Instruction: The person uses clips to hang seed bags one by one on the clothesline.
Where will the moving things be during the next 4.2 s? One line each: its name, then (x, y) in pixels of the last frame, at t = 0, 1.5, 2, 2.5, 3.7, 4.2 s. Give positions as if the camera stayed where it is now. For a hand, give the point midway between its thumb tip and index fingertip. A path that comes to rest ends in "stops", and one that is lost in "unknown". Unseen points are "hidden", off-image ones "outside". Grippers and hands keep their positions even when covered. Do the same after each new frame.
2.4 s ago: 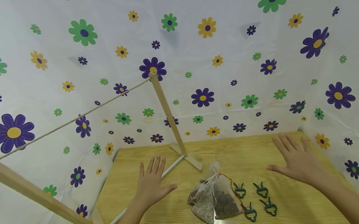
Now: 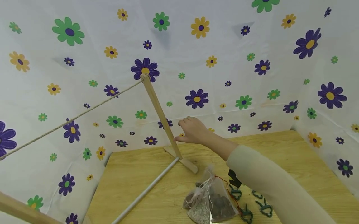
wooden clothesline rack: (150, 187) (152, 184) (162, 178) (180, 170) (219, 156) (220, 157)
right hand: (172, 132) (173, 123) (192, 119) (215, 117) (266, 117) (264, 119)

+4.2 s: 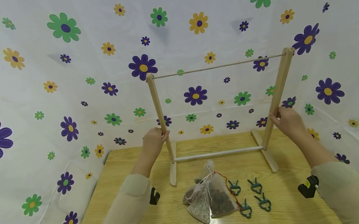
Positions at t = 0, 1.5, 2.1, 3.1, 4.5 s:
green plastic clip: (256, 186) (256, 186) (256, 186) (257, 187) (254, 167)
left hand: (162, 132) (180, 176) (206, 203) (202, 182) (208, 182)
right hand: (262, 116) (250, 154) (244, 176) (241, 177) (242, 168)

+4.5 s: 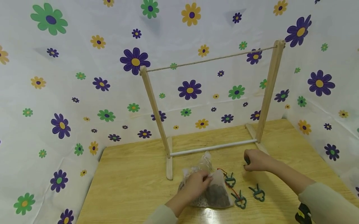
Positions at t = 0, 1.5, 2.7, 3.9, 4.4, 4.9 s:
mesh seed bag with red drawstring: (217, 192) (225, 160) (230, 127) (239, 91) (243, 84) (245, 84)
green plastic clip: (247, 160) (256, 129) (264, 93) (249, 48) (246, 57) (251, 57)
left hand: (203, 176) (217, 146) (225, 110) (229, 74) (231, 66) (233, 65)
right hand: (236, 161) (242, 130) (250, 99) (239, 47) (237, 54) (240, 60)

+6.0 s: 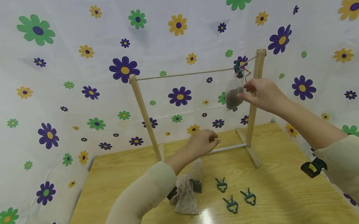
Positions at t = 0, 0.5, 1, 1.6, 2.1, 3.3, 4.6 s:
mesh bag of pale seeds: (187, 200) (187, 200) (187, 200) (187, 200) (186, 199) (184, 200) (190, 188)
green plastic clip: (222, 185) (222, 185) (222, 185) (222, 185) (220, 184) (221, 182) (216, 160)
left hand: (211, 138) (200, 165) (191, 195) (181, 198) (178, 187) (180, 190) (186, 179)
right hand: (232, 95) (229, 121) (226, 145) (219, 166) (216, 180) (211, 174) (207, 159)

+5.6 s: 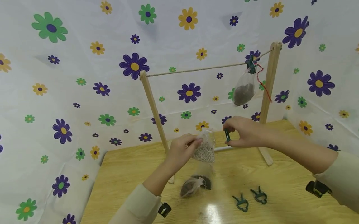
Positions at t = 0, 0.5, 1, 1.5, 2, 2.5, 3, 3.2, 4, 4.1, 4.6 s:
mesh bag of pale seeds: (205, 149) (211, 132) (217, 116) (218, 106) (221, 99) stops
green plastic clip: (228, 136) (232, 110) (231, 73) (222, 63) (217, 65) (218, 71) (224, 69) (223, 70) (225, 76) stops
left hand: (195, 140) (201, 121) (206, 104) (209, 93) (211, 86) (209, 84) (212, 81) (211, 84) (210, 111) (209, 116) (205, 134)
right hand: (217, 135) (221, 111) (221, 75) (216, 62) (211, 63) (211, 69) (216, 70) (215, 72) (221, 85) (221, 87) (223, 116)

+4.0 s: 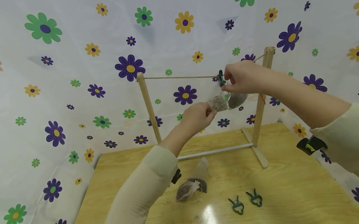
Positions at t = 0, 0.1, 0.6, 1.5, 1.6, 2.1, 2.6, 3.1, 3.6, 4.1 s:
small mesh bag of brown seeds: (186, 190) (186, 190) (186, 190) (186, 190) (186, 190) (191, 189) (191, 191) (188, 189) (183, 187) (180, 181)
green plastic clip: (256, 198) (256, 198) (256, 198) (256, 198) (256, 198) (256, 198) (255, 201) (256, 200) (248, 183) (241, 173)
left hand: (205, 114) (205, 118) (200, 136) (192, 170) (190, 173) (187, 183) (188, 185) (184, 185) (179, 181) (175, 172)
right hand: (216, 87) (216, 90) (219, 118) (225, 158) (226, 162) (234, 177) (240, 187) (241, 189) (237, 184) (230, 171)

